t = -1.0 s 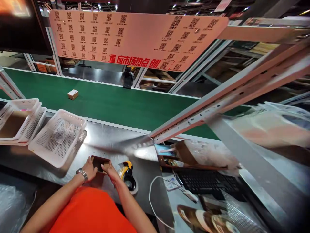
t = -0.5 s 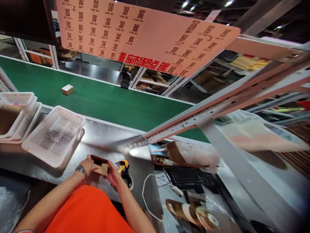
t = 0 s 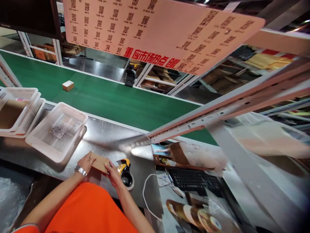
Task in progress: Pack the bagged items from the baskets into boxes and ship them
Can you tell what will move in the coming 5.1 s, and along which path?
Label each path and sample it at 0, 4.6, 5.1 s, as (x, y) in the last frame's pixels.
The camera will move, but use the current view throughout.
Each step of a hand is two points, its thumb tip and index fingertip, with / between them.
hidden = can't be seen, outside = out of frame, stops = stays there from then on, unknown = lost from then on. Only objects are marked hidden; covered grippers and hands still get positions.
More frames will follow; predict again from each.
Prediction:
left hand: (94, 157)/(91, 152) (95, 159)/(94, 159) unknown

